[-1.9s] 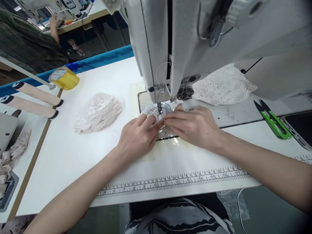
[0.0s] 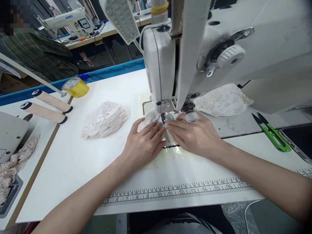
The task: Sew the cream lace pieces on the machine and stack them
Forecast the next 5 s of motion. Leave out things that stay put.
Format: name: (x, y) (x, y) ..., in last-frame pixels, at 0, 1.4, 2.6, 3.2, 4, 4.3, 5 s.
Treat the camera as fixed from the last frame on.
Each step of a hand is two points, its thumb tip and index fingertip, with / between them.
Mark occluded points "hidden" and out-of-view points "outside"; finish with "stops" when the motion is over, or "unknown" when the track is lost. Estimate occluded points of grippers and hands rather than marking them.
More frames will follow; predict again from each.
cream lace piece: (158, 122) (161, 130) (168, 125) (167, 121) stops
left hand: (165, 139)/(168, 129) (159, 134)/(156, 127) (157, 136)/(167, 130) (160, 136)/(167, 130) (158, 137)/(168, 132) stops
right hand: (174, 127)/(169, 127) (170, 132)/(172, 136) (175, 127)/(171, 125) (178, 129)/(169, 130) (180, 129)/(168, 133) (180, 130)/(171, 136) (179, 132)/(171, 136)

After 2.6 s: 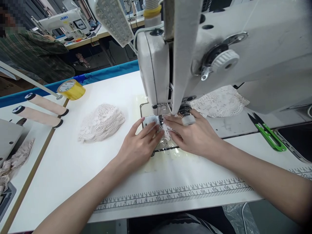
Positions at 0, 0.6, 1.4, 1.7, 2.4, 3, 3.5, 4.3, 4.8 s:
cream lace piece: (165, 127) (164, 123) (166, 124) (165, 123) (166, 123) (165, 121) stops
left hand: (155, 139)/(165, 132) (157, 138)/(164, 132) (155, 139)/(165, 135) (155, 140)/(165, 135) (155, 141)/(164, 134) (155, 137)/(163, 129) (155, 137)/(162, 131) (155, 134)/(161, 125) (154, 131)/(158, 121)
right hand: (172, 129)/(168, 126) (175, 131)/(166, 132) (177, 131)/(166, 135) (178, 132)/(168, 138) (177, 134)/(168, 138) (177, 130)/(168, 133) (179, 131)/(169, 134) (176, 130)/(165, 130) (175, 127)/(164, 125)

